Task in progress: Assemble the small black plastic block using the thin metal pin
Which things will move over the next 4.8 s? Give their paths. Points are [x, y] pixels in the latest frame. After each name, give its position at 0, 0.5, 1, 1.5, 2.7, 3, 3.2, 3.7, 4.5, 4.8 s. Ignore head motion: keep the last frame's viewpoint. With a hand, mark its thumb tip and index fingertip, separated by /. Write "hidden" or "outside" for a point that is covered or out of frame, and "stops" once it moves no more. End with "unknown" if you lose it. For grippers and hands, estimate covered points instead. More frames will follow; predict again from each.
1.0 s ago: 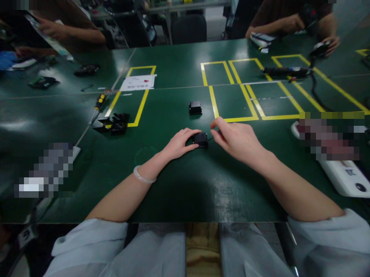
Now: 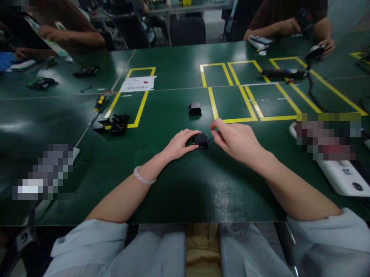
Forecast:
right hand: [212, 133]/[213, 130] [210, 130]/[207, 126] [207, 125]/[205, 121] [209, 127]/[207, 124] [211, 130]/[209, 130] [209, 130]/[210, 130] [210, 129]/[208, 127] [209, 127]/[210, 126] stops

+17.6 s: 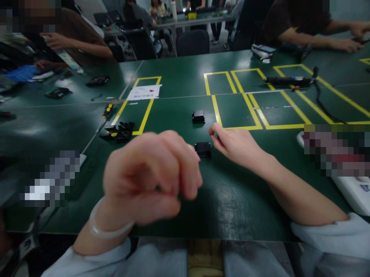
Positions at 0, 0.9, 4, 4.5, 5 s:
left hand: [193, 199]/[181, 193] [204, 157]/[204, 141] unknown

